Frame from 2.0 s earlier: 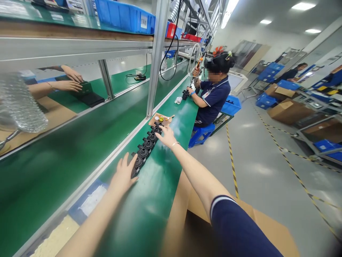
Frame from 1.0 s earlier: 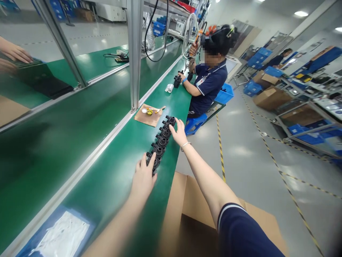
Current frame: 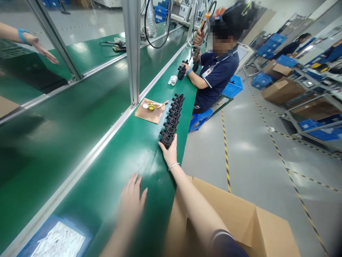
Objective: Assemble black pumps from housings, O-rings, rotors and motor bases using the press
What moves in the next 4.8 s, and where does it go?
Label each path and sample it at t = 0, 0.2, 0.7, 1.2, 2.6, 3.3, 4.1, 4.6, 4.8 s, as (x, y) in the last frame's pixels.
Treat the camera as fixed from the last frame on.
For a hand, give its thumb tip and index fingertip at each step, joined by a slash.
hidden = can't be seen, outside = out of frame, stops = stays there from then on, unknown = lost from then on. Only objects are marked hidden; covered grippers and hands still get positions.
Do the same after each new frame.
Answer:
row of black assembled pumps: (172, 120) (175, 109) (176, 98) stops
cardboard piece with grease cups: (150, 111) (150, 111) (150, 111) (144, 116) (113, 174) (96, 204) stops
small wooden-handled brush: hidden hidden hidden hidden (127, 168) (112, 197) (105, 210) (102, 183) (103, 181)
left hand: (146, 189)/(142, 178) (146, 187)/(142, 176) (146, 187)/(143, 177) (146, 188)/(144, 177) outside outside outside outside outside
right hand: (160, 142)/(176, 134) (163, 127)/(178, 121) (159, 126)/(165, 119) (146, 132)/(147, 127) (140, 166)/(136, 161) (111, 207)/(116, 197) (96, 212)/(104, 203) (90, 183)/(96, 176) (93, 180)/(98, 173)

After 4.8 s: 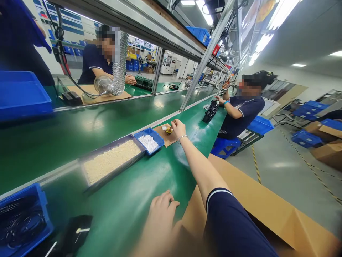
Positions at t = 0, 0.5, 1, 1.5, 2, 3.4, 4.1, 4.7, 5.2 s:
small wooden-handled brush: (172, 127) (178, 130) (176, 131) (176, 133) (176, 132) (181, 133) (178, 169) (155, 192) (122, 247)
black pump housing with white shaft: (56, 251) (56, 251) (56, 251) (56, 251) (56, 251) (56, 251) (56, 251) (101, 255) outside
left hand: (178, 221)/(181, 207) (178, 221)/(181, 206) (176, 220)/(180, 207) (176, 220)/(181, 207) (176, 221)/(180, 208) (176, 223)/(180, 208) (117, 236)/(119, 208) outside outside
right hand: (173, 120)/(172, 121) (182, 121)/(181, 122) (184, 127)/(182, 128) (185, 129)/(183, 130) (187, 128)/(184, 129) (190, 130)/(187, 130) (186, 170)/(186, 167) (165, 199)/(166, 190) outside/(136, 248)

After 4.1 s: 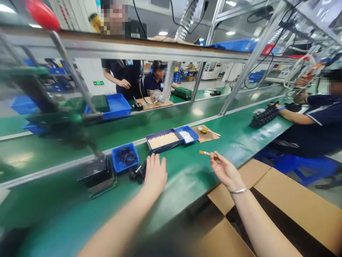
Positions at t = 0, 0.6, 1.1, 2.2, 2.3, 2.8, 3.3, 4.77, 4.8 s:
small wooden-handled brush: (209, 154) (190, 160) (171, 174) (154, 180) (150, 185) (143, 188) (141, 184) (145, 188) (146, 188)
black pump housing with white shaft: (139, 176) (156, 187) (140, 203) (133, 209) (130, 213) (129, 211) (131, 208) (133, 203) (133, 203)
left hand: (167, 173)/(169, 161) (152, 200)/(160, 183) (146, 218)/(143, 206) (122, 206)/(133, 198) (121, 205)/(131, 200) (122, 201)/(131, 201) (125, 196)/(134, 199) (131, 202)/(131, 190) (131, 203)/(130, 190)
right hand: (216, 155)/(216, 153) (197, 162)/(198, 157) (178, 174)/(180, 171) (163, 178)/(164, 176) (161, 179)/(162, 176) (149, 183)/(149, 182) (146, 183)/(145, 180) (146, 190)/(143, 186) (146, 190)/(144, 186)

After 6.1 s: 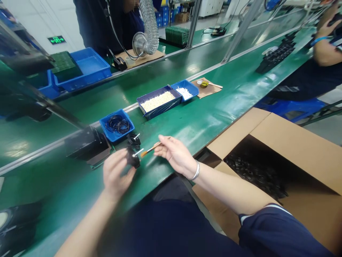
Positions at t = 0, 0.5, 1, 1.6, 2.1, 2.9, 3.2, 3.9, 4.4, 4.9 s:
small wooden-handled brush: (153, 148) (193, 122) (181, 126) (166, 131) (154, 131) (153, 135) (149, 141) (146, 143) (146, 147) (150, 148)
black pump housing with white shaft: (132, 157) (162, 128) stops
black pump housing with white shaft: (134, 140) (134, 140) (145, 147) (143, 151) (142, 155) (138, 160) (137, 164) stops
left hand: (136, 167)/(120, 157) (161, 139)/(151, 132) (141, 146)/(137, 149) (138, 151)/(142, 149) (135, 153)/(140, 159) (129, 156)/(139, 152) (130, 156)/(144, 158) (133, 157)/(147, 160) (132, 157)/(146, 159) (132, 156)/(144, 157)
right hand: (161, 133)/(162, 140) (200, 117)/(201, 120) (192, 120)/(192, 123) (179, 125)/(178, 124) (163, 125)/(162, 126) (160, 130)/(161, 128) (155, 138)/(155, 134) (150, 139)/(151, 138) (149, 149)/(146, 146) (151, 150)/(148, 148)

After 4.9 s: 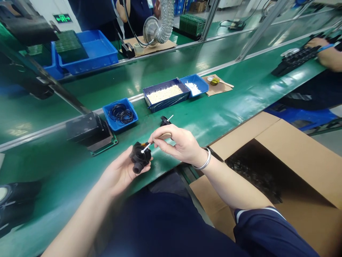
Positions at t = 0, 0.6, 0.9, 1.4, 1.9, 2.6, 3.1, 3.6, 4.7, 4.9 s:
small wooden-handled brush: (156, 140) (159, 141) (161, 141) (161, 143) (158, 146) (202, 102) (222, 85) (215, 81) (207, 90) (206, 92)
black pump housing with white shaft: (141, 156) (141, 153) (139, 151) (136, 153) (136, 150) (136, 147) (144, 145) hidden (117, 161) (117, 152)
left hand: (135, 146)/(147, 149) (138, 154)/(138, 140) (142, 159)/(133, 139) (142, 164)/(129, 148) unknown
right hand: (156, 142)/(153, 140) (157, 144)/(157, 142) (160, 144)/(161, 144) (161, 143)/(164, 142) (164, 132)/(163, 137) (216, 99)/(213, 103) (229, 85)/(226, 86) (221, 80)/(220, 81) (115, 151)/(113, 157) (119, 140)/(115, 146)

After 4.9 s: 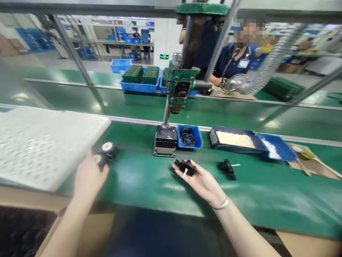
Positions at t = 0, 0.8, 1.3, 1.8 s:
black pump housing with white shaft: (185, 168) (188, 159) (176, 161) (176, 162)
black motor base with white rotor: (99, 161) (174, 172) (173, 173) (175, 168)
left hand: (109, 161)/(92, 147) (176, 183)/(174, 158) (175, 183)/(170, 157) (180, 182)/(178, 158)
right hand: (192, 160)/(187, 163) (190, 153)/(187, 154) (176, 160)/(176, 159) (173, 174)/(173, 167)

